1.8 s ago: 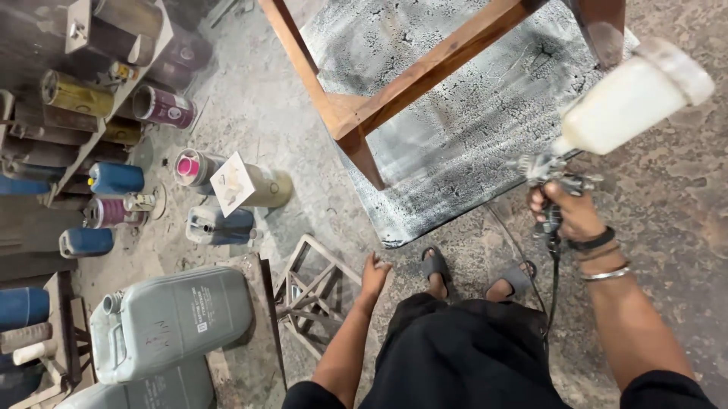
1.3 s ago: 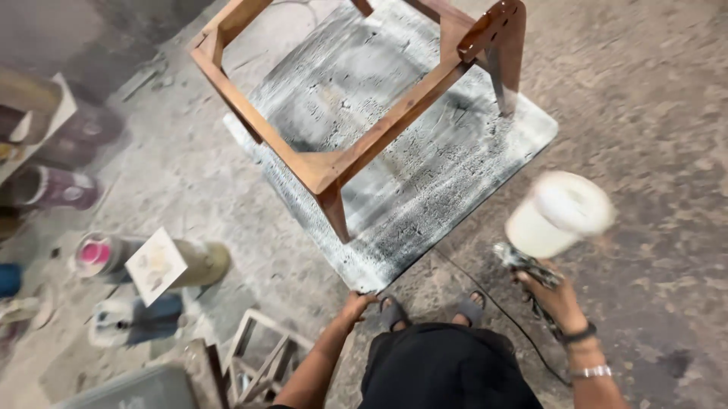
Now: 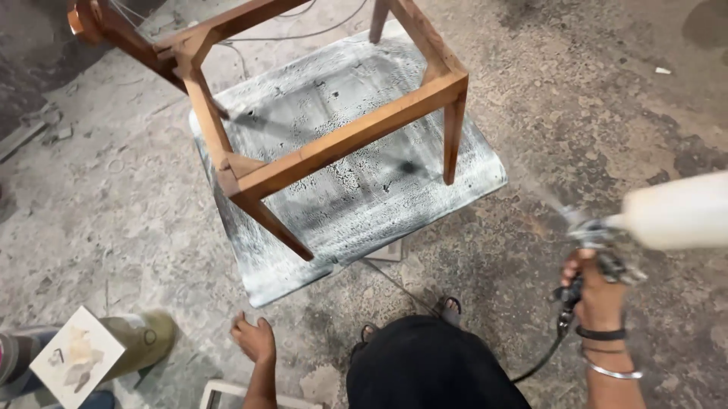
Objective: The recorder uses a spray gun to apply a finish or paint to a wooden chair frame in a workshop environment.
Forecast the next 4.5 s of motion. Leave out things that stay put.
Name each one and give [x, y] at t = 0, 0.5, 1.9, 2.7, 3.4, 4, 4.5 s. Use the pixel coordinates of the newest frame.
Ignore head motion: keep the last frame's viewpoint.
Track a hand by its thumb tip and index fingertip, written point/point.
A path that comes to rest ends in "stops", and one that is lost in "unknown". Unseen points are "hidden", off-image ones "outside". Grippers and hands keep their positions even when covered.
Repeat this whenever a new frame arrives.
spray gun with white cup: [626, 225] [559, 166] [559, 205] [560, 215] [487, 225] [481, 208] [593, 128]
wooden chair frame: [313, 114] [286, 110] [348, 178] [348, 178] [348, 178] [348, 178] [348, 121]
paint-covered square turntable: [344, 161] [319, 159] [364, 204] [364, 204] [364, 204] [364, 204] [389, 148]
left hand: [261, 317]/[241, 311] [331, 312]/[315, 288] [344, 359]/[321, 351] [363, 391]/[344, 393] [385, 405]/[370, 404] [383, 388]/[372, 385] [318, 304]/[314, 304]
right hand: [581, 249]/[577, 251] [509, 187]/[512, 188] [537, 243]/[537, 237] [549, 257]/[549, 254] [493, 261]/[495, 261] [490, 242]/[488, 244] [554, 158]/[555, 165]

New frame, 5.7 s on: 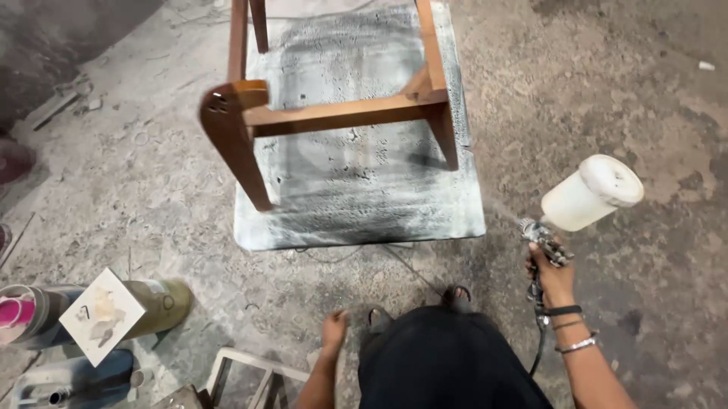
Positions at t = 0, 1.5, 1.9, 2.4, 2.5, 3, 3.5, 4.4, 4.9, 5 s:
spray gun with white cup: [559, 212] [618, 156] [520, 163] [509, 143] [478, 169] [651, 90] [664, 138] [543, 163] [707, 159] outside
wooden chair frame: [336, 97] [399, 70] [439, 70] [439, 70] [439, 70] [439, 70] [396, 56] [343, 79] [309, 86] [327, 82]
paint-covered square turntable: [355, 136] [409, 122] [433, 122] [433, 122] [433, 122] [433, 122] [406, 130] [364, 136] [347, 144] [358, 136]
left hand: [347, 305]/[343, 304] [378, 297]/[358, 269] [397, 338]/[378, 336] outside [414, 394]/[394, 401] [375, 319]/[351, 318] [358, 264]/[331, 256] [401, 286]/[372, 257] [429, 289]/[415, 256] [414, 297]/[398, 270]
right hand: [532, 244]/[538, 240] [588, 185]/[590, 180] [525, 199]/[525, 201] [506, 185]/[499, 183] [484, 207]/[480, 205] [632, 141]/[601, 154] [614, 179]/[614, 178] [515, 191]/[521, 191] [644, 200]/[629, 204] [679, 174]/[657, 179]

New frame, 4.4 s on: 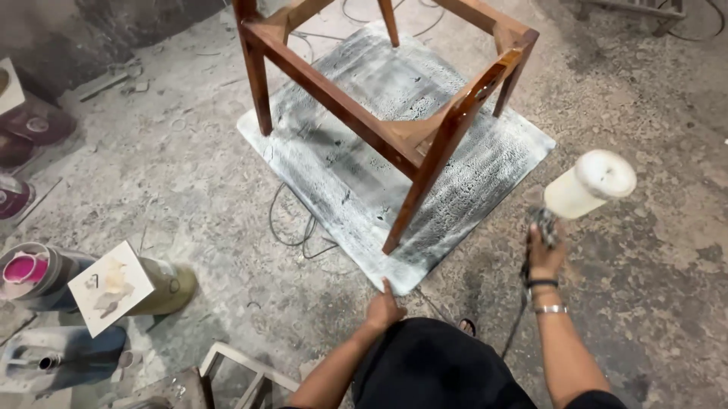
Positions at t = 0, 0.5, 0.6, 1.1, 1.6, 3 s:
spray gun with white cup: [562, 204] outside outside [656, 230] [724, 243] [608, 272]
wooden chair frame: [387, 97] [347, 99] [361, 98] [386, 113] [378, 114] [381, 134]
paint-covered square turntable: [392, 153] [372, 159] [382, 153] [400, 157] [401, 160] [418, 155]
left hand: [403, 307]/[378, 274] [431, 315]/[421, 280] [415, 321]/[402, 291] [347, 241]/[343, 248] [357, 247]/[350, 249] [417, 314]/[399, 297]
right hand: [531, 228]/[537, 229] [666, 249]/[650, 252] [703, 229]/[680, 231] [624, 260]/[620, 260] [677, 267]/[667, 263] [591, 310]/[584, 294]

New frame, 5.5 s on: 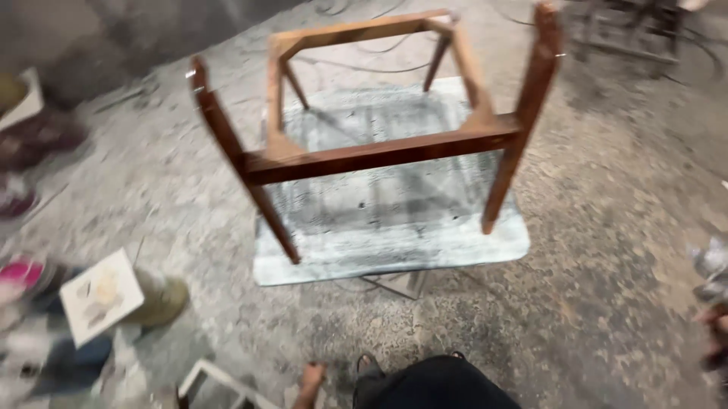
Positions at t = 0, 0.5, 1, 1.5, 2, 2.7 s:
spray gun with white cup: [714, 267] [470, 287] [564, 262] [588, 141] [661, 297] [686, 250]
wooden chair frame: [381, 131] [393, 135] [367, 140] [349, 144] [370, 138] [387, 127]
paint-covered square turntable: [384, 182] [368, 195] [366, 196] [350, 193] [374, 191] [390, 188]
left hand: [329, 358]/[323, 362] [314, 333]/[291, 326] [393, 352]/[369, 336] [379, 351]/[375, 338] [288, 334]/[276, 335] [397, 327]/[374, 310]
right hand: [721, 316]/[711, 329] [470, 335]/[473, 315] [552, 311]/[558, 316] [575, 166]/[572, 192] [625, 329]/[621, 333] [640, 279]/[648, 274]

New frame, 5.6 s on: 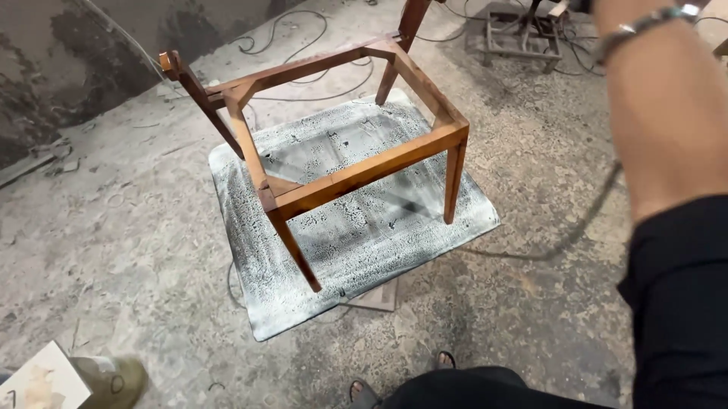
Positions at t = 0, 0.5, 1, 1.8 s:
spray gun with white cup: hidden hidden [483, 209] [505, 266]

